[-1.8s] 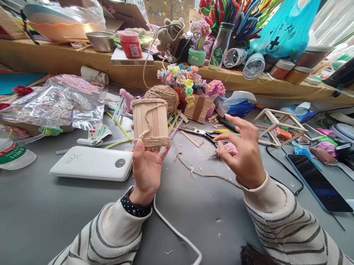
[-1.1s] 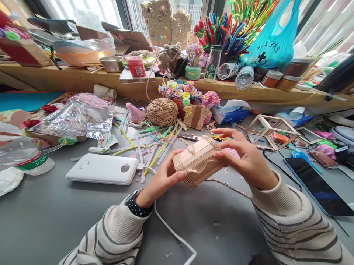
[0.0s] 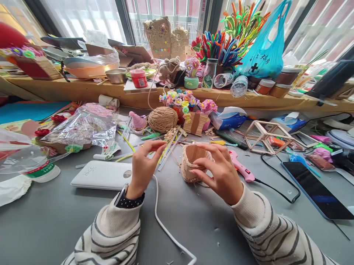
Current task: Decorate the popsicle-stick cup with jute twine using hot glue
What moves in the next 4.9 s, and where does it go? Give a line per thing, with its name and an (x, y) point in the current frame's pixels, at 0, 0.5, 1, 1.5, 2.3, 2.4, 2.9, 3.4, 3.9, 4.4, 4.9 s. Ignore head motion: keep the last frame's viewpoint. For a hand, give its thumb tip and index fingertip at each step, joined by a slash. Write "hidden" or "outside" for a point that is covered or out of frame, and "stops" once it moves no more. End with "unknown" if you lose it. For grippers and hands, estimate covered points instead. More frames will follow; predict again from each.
small frayed piece of jute twine: (165, 147) (176, 163) (181, 159) (181, 160) (184, 163) (185, 162) (184, 163) (185, 162) (185, 160) stops
left hand: (166, 147)/(165, 145) (177, 162)/(175, 165) (178, 164)/(179, 167) (179, 164)/(180, 167) (181, 168)/(181, 170) stops
right hand: (194, 169)/(195, 165) (197, 158)/(196, 149) (192, 156)/(190, 149) (194, 157)/(191, 152) (194, 160)/(192, 158) (195, 160)/(192, 158) (194, 159)/(193, 158) (194, 161)/(191, 159) (193, 159)/(192, 159) (194, 158)/(192, 158) (196, 159)/(193, 158)

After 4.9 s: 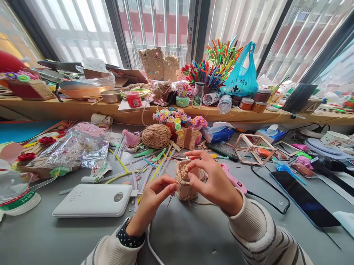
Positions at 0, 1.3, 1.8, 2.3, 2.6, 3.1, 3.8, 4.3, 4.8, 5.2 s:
small frayed piece of jute twine: (180, 177) (180, 177) (181, 177) (181, 177) (181, 177) (180, 177) (181, 177) (181, 178) (168, 178) (153, 176)
left hand: (177, 186)/(177, 188) (178, 186)/(178, 188) (179, 187)/(179, 188) (179, 187)/(178, 188) (178, 186)/(178, 187) (178, 186)/(177, 189) (179, 186)/(177, 189) (179, 186)/(177, 190) (169, 178)/(168, 179) (157, 173)/(156, 171)
right hand: (190, 176)/(186, 176) (190, 177)/(188, 177) (190, 176)/(190, 177) (190, 176)/(189, 175) (189, 173)/(187, 172) (189, 174)/(185, 172) (190, 173)/(185, 173) (191, 173)/(186, 171) (197, 165)/(194, 165) (197, 163)/(196, 167)

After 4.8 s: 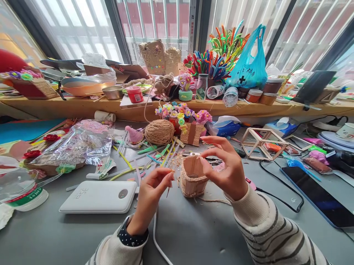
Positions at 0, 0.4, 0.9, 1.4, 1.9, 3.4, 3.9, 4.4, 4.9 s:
popsicle-stick cup wrapped with twine: (193, 177) (193, 177) (193, 177) (195, 183) (207, 184) (208, 164) (199, 162) (195, 165) (194, 166)
small frayed piece of jute twine: (172, 174) (157, 172) hidden hidden hidden hidden hidden hidden hidden
left hand: (173, 174)/(172, 175) (161, 169)/(160, 167) (185, 180)/(178, 157) (193, 175)/(190, 161) (206, 165)/(204, 158) (210, 181)/(199, 161) (196, 176)/(189, 157) (187, 183)/(182, 157) (188, 184)/(180, 158)
right hand: (203, 161)/(200, 160) (203, 158)/(202, 162) (210, 151)/(207, 154) (197, 161)/(195, 163) (210, 153)/(206, 157) (224, 141)/(221, 141) (217, 151)/(215, 151) (198, 167)/(193, 165) (199, 168)/(194, 164)

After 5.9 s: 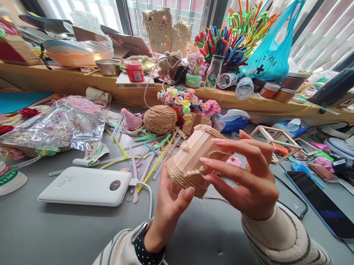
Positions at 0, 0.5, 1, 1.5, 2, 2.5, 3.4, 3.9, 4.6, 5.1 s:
popsicle-stick cup wrapped with twine: (196, 161) (191, 155) (187, 154) (194, 157) (197, 162) (198, 161) (201, 164) stops
left hand: (191, 187)/(180, 153) (196, 182)/(170, 154) (196, 180)/(165, 157) (199, 183)/(173, 155) (195, 185)/(181, 155) (194, 184)/(184, 155) (199, 185)/(187, 158) (198, 185)/(187, 158) (198, 188)/(188, 159) (199, 188)/(188, 158)
right hand: (208, 171)/(204, 165) (210, 167)/(207, 167) (208, 167)/(203, 164) (211, 164)/(208, 167) (210, 168)/(205, 169) (209, 168)/(202, 167) (214, 169)/(209, 172) (214, 169)/(209, 171) (214, 171)/(210, 174) (214, 170)/(210, 174)

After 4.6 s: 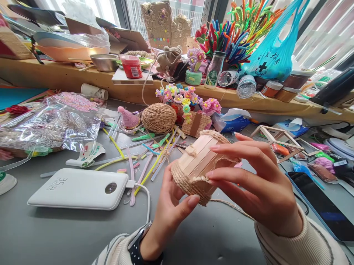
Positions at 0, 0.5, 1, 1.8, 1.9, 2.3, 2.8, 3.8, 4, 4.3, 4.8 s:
left hand: (198, 194)/(188, 161) (199, 194)/(187, 160) (199, 194)/(187, 161) (197, 193)/(185, 160) (197, 193)/(185, 160) (196, 193)/(182, 158) (197, 192)/(184, 160) (198, 191)/(184, 160) (198, 191)/(184, 160) (196, 192)/(181, 158) (197, 195)/(175, 160)
right hand: (215, 175)/(211, 179) (216, 175)/(211, 179) (217, 175)/(213, 181) (210, 182)/(210, 176) (210, 182)/(210, 173) (216, 177)/(215, 173) (216, 175)/(210, 178) (215, 176)/(209, 178) (216, 175)/(209, 177) (235, 160)/(228, 160) (241, 152)/(234, 152)

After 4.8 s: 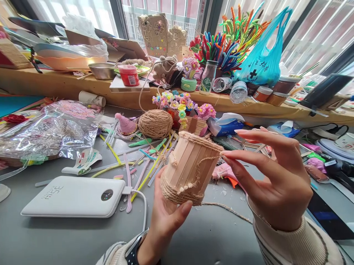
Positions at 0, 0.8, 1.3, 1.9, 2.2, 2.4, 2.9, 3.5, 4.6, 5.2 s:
left hand: (191, 198)/(171, 164) (197, 201)/(173, 170) (197, 204)/(174, 171) (198, 203)/(174, 170) (195, 200)/(175, 169) (195, 200)/(175, 169) (190, 195)/(176, 167) stops
right hand: (232, 156)/(225, 156) (225, 164)/(218, 165) (221, 164)/(216, 164) (220, 164)/(216, 161) (218, 168)/(213, 166) (210, 174)/(205, 174) (206, 177)/(198, 178) (204, 175)/(196, 176) (205, 176)/(202, 177) (206, 175)/(201, 177)

